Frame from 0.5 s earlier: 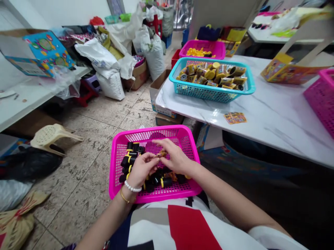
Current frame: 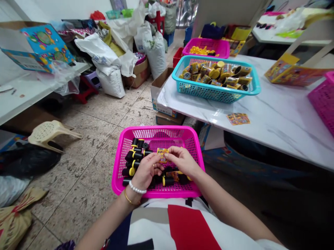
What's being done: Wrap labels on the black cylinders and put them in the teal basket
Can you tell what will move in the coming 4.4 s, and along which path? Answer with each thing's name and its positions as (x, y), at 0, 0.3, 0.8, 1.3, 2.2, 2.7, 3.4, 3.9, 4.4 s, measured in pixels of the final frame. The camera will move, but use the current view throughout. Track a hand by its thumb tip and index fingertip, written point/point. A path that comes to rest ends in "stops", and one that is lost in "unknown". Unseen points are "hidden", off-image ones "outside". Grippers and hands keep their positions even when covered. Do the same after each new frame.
black cylinder with yellow cap: (180, 150) (180, 150) (180, 150) (180, 150) (167, 154) (168, 152) (164, 153) (166, 157) (162, 156)
left hand: (163, 156)/(162, 157) (163, 155)/(161, 159) (160, 157)/(162, 155) (162, 159)/(161, 157) (157, 151)/(156, 151) (158, 152)/(157, 152) (157, 151)/(158, 152) (164, 155)/(165, 153) (164, 157)/(164, 154)
right hand: (164, 155)/(167, 158) (165, 152)/(167, 157) (170, 150)/(170, 159) (164, 157)/(164, 164) (172, 159)/(168, 151) (173, 155)/(166, 146) (167, 156)/(161, 148) (170, 160)/(162, 152) (167, 161)/(165, 155)

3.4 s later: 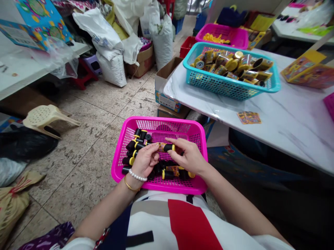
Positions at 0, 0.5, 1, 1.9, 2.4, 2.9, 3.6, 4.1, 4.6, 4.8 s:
black cylinder with yellow cap: (169, 147) (170, 152) (166, 151) (169, 157) (171, 156) (275, 55) hidden hidden hidden hidden
yellow printed label: (162, 147) (167, 151) (164, 151) (168, 156) (171, 155) (277, 53) hidden hidden hidden hidden
yellow printed label: hidden hidden hidden hidden hidden (174, 171) (174, 171) (174, 171) (171, 160) (170, 161)
left hand: (161, 145)/(161, 146) (168, 150)/(168, 147) (168, 152)/(167, 149) (167, 148)/(169, 154) (168, 148)/(169, 156) (169, 151)/(171, 153) (162, 150)/(163, 150) (168, 157)/(169, 152) (173, 153)/(172, 152) (172, 149)/(169, 144)
right hand: (171, 151)/(165, 142) (174, 156)/(167, 147) (171, 156)/(169, 150) (174, 158)/(173, 152) (169, 163)/(167, 147) (275, 48)/(281, 40) (185, 168)/(183, 165) (187, 174)/(183, 169) (181, 156)/(181, 158) (173, 155)/(175, 158)

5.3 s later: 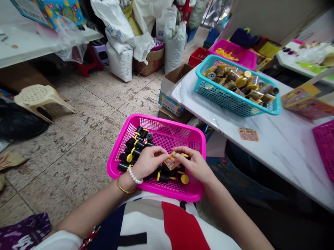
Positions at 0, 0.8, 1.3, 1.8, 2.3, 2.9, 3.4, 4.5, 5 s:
black cylinder with yellow cap: (182, 157) (179, 164) (178, 164) (178, 164) (177, 162) (175, 161) (180, 147) (174, 151) (169, 155)
yellow printed label: (172, 161) (174, 154) (174, 154) (174, 154) (174, 149) (173, 150) (164, 148) (167, 149) (166, 152)
left hand: (170, 154)/(169, 157) (172, 148)/(172, 154) (169, 148)/(169, 152) (170, 149)/(169, 148) (164, 145)/(164, 145) (169, 151)/(169, 151) (164, 144)/(162, 146) (164, 146)/(163, 146) (172, 154)/(171, 153)
right hand: (175, 154)/(173, 153) (178, 148)/(176, 156) (175, 150)/(176, 157) (175, 149)/(176, 156) (174, 149)/(177, 158) (172, 151)/(174, 158) (182, 148)/(180, 139) (174, 155)/(175, 148) (174, 159)/(171, 146)

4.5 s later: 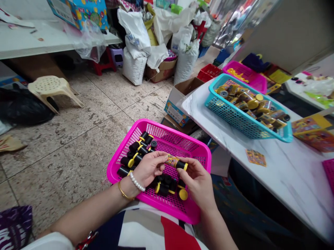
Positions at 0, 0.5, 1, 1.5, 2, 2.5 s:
black cylinder with yellow cap: (182, 165) (178, 168) (176, 167) (176, 168) (177, 173) (175, 170)
yellow printed label: (172, 160) (171, 164) (172, 165) stops
left hand: (170, 157)/(168, 156) (179, 167)/(176, 165) (180, 169)/(181, 164) (178, 164)/(176, 164) (177, 166)/(176, 171) (178, 164)/(174, 173)
right hand: (179, 169)/(181, 160) (179, 173)/(178, 158) (179, 173)/(180, 166) (179, 173)/(182, 165) (182, 174)/(181, 170) (180, 174)/(180, 170)

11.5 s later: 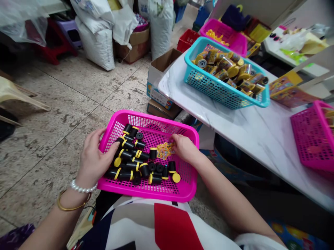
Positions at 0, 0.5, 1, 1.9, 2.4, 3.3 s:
pink plastic basket: (148, 155) (149, 165) stops
bunch of yellow printed labels: (164, 150) (167, 152) (160, 162) stops
yellow printed label: hidden (172, 146) (162, 152) (161, 154) (159, 154) (143, 149)
left hand: (117, 143)/(108, 128) (139, 153)/(139, 144) (157, 150)/(156, 153) (153, 154)/(154, 153) (153, 155)/(154, 155) (142, 149)/(144, 147)
right hand: (176, 146)/(171, 141) (176, 145)/(173, 144) (168, 153)/(164, 148) (166, 149)/(165, 158) (163, 151)/(164, 160) (164, 171)/(157, 168)

